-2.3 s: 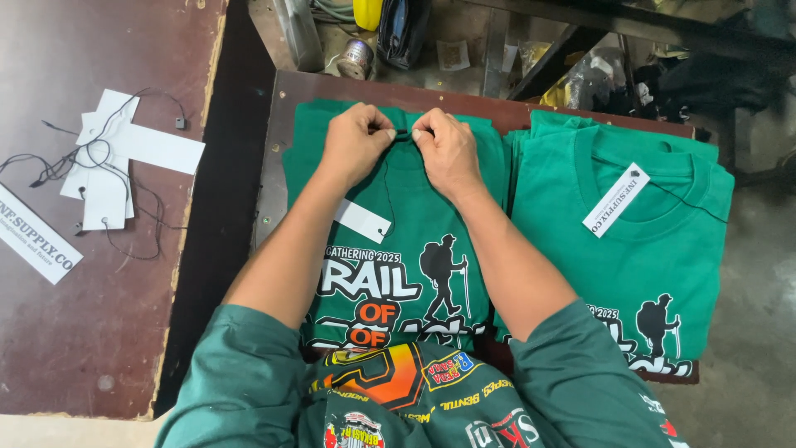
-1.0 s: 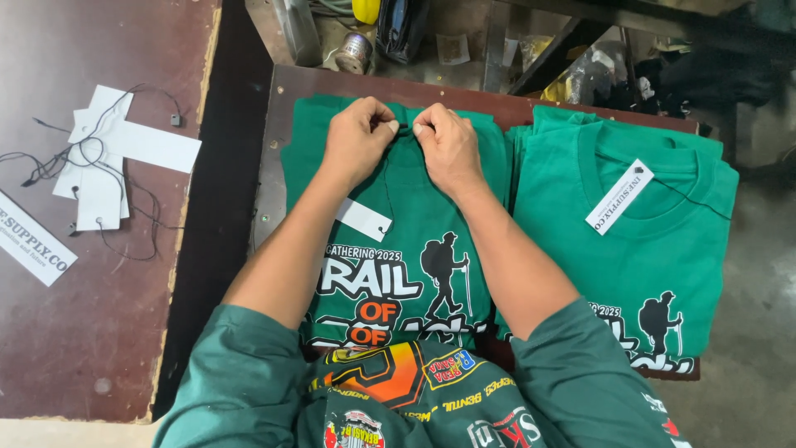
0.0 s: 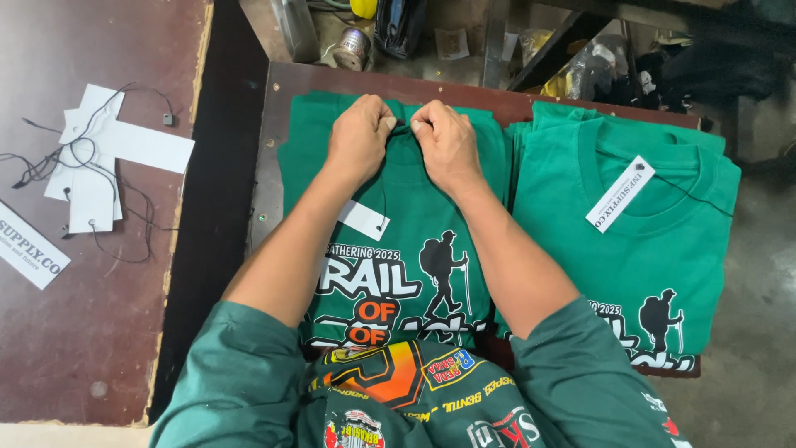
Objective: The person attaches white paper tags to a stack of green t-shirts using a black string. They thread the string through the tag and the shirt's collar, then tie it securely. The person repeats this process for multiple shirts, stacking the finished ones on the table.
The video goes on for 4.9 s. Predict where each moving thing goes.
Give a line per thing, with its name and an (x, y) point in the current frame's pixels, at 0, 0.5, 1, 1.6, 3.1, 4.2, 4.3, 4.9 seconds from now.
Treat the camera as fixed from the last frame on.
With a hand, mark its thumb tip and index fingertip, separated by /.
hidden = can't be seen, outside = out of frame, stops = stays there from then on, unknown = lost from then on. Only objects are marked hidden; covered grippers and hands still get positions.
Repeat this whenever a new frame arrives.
right hand: (413, 122)/(417, 126) (413, 122)/(417, 125) (414, 121)/(418, 125) (414, 122)/(418, 123) (414, 122)/(419, 125) (416, 117)/(420, 113) (423, 113)/(427, 111) (412, 128)/(417, 120)

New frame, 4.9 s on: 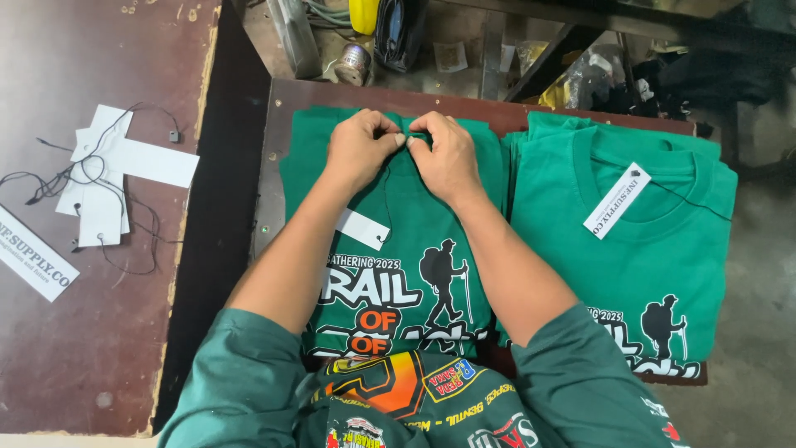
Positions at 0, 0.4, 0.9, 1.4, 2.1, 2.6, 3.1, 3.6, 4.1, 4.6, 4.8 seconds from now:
left hand: (398, 136)/(391, 136) (385, 137)/(382, 136) (386, 135)/(381, 138) (390, 134)/(384, 139) (389, 132)/(383, 138) (391, 135)/(390, 134) (392, 134)/(392, 132) (400, 143)/(388, 141) (383, 125)/(383, 122) (390, 135)/(386, 136) (392, 134)/(387, 136)
right hand: (411, 139)/(415, 131) (413, 136)/(414, 133) (413, 135)/(414, 136) (413, 134)/(414, 137) (414, 134)/(415, 136) (413, 134)/(414, 135) (419, 127)/(423, 119) (425, 123)/(431, 116) (416, 138)/(418, 129) (416, 134)/(417, 136) (417, 133)/(417, 135)

